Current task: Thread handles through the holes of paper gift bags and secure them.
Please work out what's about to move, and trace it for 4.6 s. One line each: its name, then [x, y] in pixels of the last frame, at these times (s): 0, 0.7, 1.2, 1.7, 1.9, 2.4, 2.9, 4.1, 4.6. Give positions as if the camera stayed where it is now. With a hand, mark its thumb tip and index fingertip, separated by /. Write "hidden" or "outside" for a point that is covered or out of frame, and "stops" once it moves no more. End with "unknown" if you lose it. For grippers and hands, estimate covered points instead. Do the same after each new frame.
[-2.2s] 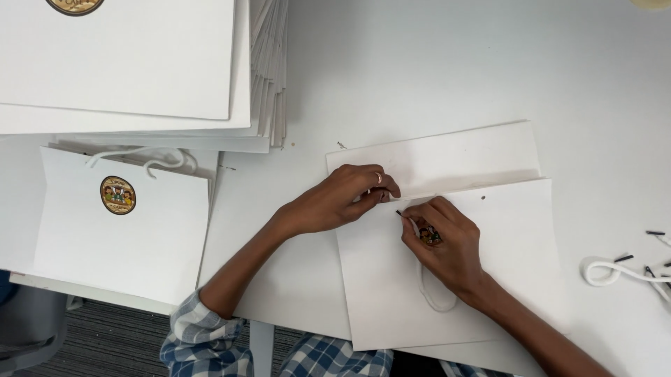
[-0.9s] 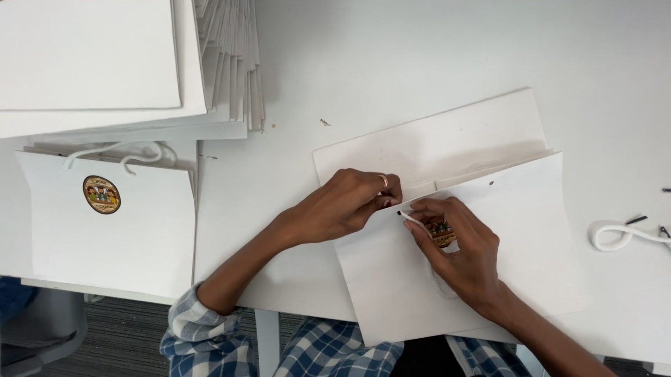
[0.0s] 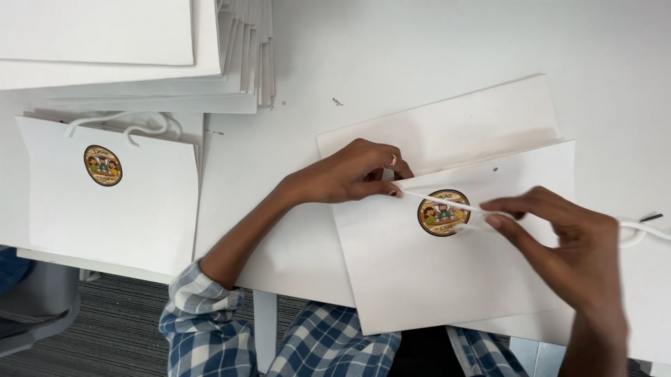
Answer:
white paper gift bag with round logo: [453, 215] [416, 222] [430, 227] [435, 226] [436, 234] [435, 233] [436, 234] [440, 230] [435, 234]
white cord handle with black tips: [477, 210] [521, 233] [538, 242] [448, 265] [448, 269] [442, 269] [441, 267] [459, 255] [431, 272]
left hand: [400, 197]/[408, 180] [370, 178]/[368, 168] [389, 109]/[383, 117] [476, 162]/[478, 167] [473, 173]/[484, 179] [480, 193]/[482, 189] [471, 196]/[478, 190] [449, 185]/[459, 188] [375, 167]/[406, 151]

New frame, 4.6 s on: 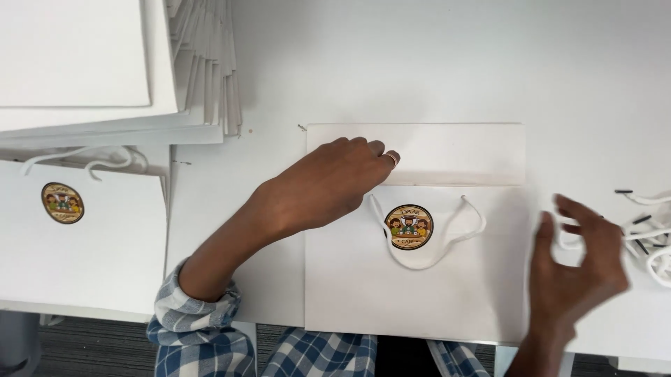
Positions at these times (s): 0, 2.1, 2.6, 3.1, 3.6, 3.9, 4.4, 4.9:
white cord handle with black tips: hidden [442, 252] [437, 190] [437, 190] [437, 190] [439, 189] [441, 317] [392, 279]
left hand: [353, 177]/[382, 159] [367, 248]/[364, 247] [369, 264]/[358, 281] [365, 258]/[358, 279] [374, 264]/[357, 279] [374, 266]/[360, 279] [373, 258]/[361, 275] [372, 260]/[365, 278]
right hand: [553, 216]/[561, 209] [396, 197]/[384, 191] unknown

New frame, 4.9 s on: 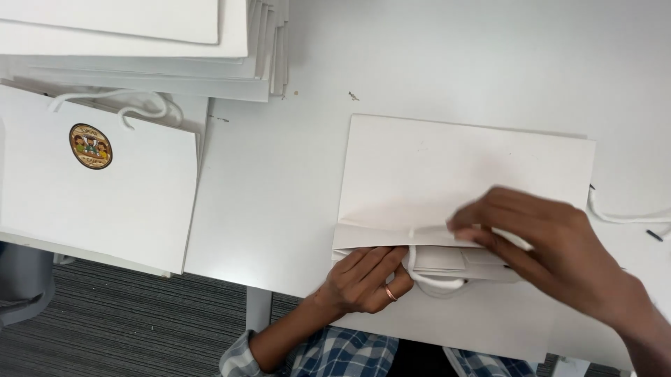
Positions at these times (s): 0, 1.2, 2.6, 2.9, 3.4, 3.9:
white cord handle with black tips: [425, 280] [592, 139] [414, 131] [452, 118] [512, 150] [514, 111]
left hand: [404, 258]/[394, 274] [404, 250]/[400, 251] [384, 221]/[407, 183] [403, 218]/[413, 187] [409, 217]/[407, 190] [406, 215]/[407, 183]
right hand: [470, 239]/[462, 229] [619, 117]/[629, 93] [433, 129]/[419, 120] [463, 170]/[452, 161] [524, 256]/[507, 232] [519, 133]/[522, 114]

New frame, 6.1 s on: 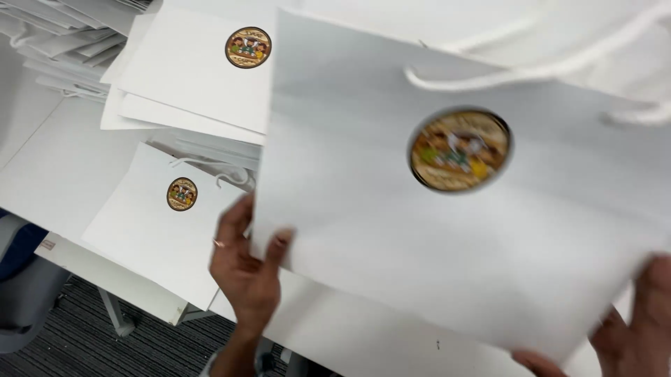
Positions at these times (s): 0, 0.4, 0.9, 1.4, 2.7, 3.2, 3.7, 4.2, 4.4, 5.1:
white paper gift bag with round logo: [456, 178] [242, 19] [302, 82] stops
white paper gift bag with round logo: hidden hidden hidden hidden [437, 286] [464, 307] [477, 310] [477, 310] [477, 310] [466, 330]
white cord handle with black tips: hidden hidden hidden hidden hidden hidden [484, 333] [481, 323] [468, 323] [484, 330]
left hand: [286, 230]/[257, 196] [124, 41]/[115, 32] [269, 203]/[269, 200] [436, 319]/[450, 317] [397, 275]/[382, 231] [427, 339]/[408, 281] [462, 374]/[477, 338] [396, 293]/[404, 287] [426, 267]/[433, 252] [489, 310]/[516, 301]
right hand: [495, 327]/[625, 221] [342, 129]/[374, 28] [461, 297]/[437, 256] outside [575, 361]/[582, 333] outside outside [571, 361]/[576, 360] [548, 352]/[555, 345] [540, 343]/[545, 339]

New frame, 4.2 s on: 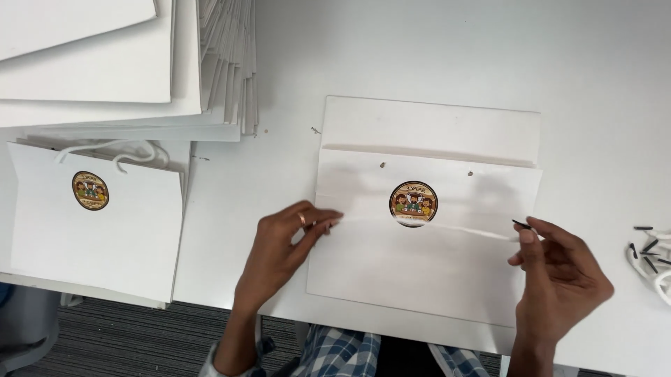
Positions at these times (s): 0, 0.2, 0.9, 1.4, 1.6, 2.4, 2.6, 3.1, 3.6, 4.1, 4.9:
white paper gift bag with round logo: [425, 212] [425, 212] [419, 235] [408, 240] [409, 240] [405, 240] [406, 239] [405, 238] [417, 235] [447, 223] [453, 233]
white cord handle with black tips: [430, 224] [421, 227] [437, 228] [381, 270] [383, 270] [378, 275] [380, 268] [392, 267] [456, 256] [507, 240] [502, 249]
left hand: [333, 227]/[342, 217] [356, 188]/[361, 169] [436, 207]/[461, 188] [427, 199]/[452, 203] [429, 203]/[449, 207] [440, 217]/[447, 215] [434, 208]/[454, 207] [451, 203]/[439, 206] [371, 195]/[374, 186] [387, 200]/[397, 192] [390, 220]/[406, 215]
right hand: [525, 228]/[531, 225] [502, 228]/[508, 218] [493, 222]/[497, 216] [467, 224]/[475, 220] [469, 223]/[479, 220] [451, 229]/[478, 212] [454, 228]/[476, 214] [471, 228]/[476, 229] [540, 230]/[545, 231] [410, 253]/[414, 239] [409, 233]/[415, 226]

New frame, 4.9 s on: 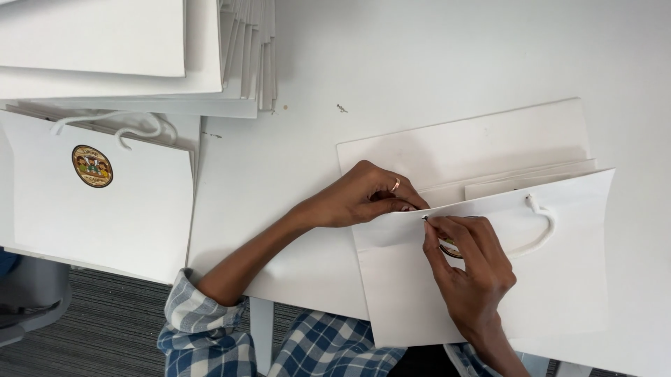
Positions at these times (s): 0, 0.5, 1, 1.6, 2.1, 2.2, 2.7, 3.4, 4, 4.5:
white paper gift bag with round logo: [474, 228] [473, 228] [473, 226] [468, 213] [465, 204] stops
white cord handle with black tips: [526, 248] [521, 248] [518, 245] [475, 239] [476, 232] stops
white cord handle with black tips: hidden hidden hidden hidden hidden hidden hidden hidden outside [548, 208]
left hand: [407, 211]/[425, 207] [415, 215]/[418, 210] [415, 202]/[404, 208] [401, 188]/[410, 171] [409, 221]/[406, 222] [404, 223]/[398, 228] [397, 225]/[397, 229] [389, 204]/[368, 233] [401, 209]/[373, 228] [434, 242]/[444, 181]
right hand: [427, 226]/[435, 220] [421, 225]/[445, 218] [433, 224]/[441, 215] [471, 235]/[464, 232] [449, 265]/[444, 269] [447, 267]/[445, 270] [440, 246]/[442, 268] [670, 227]/[669, 221] outside [446, 227]/[453, 215]

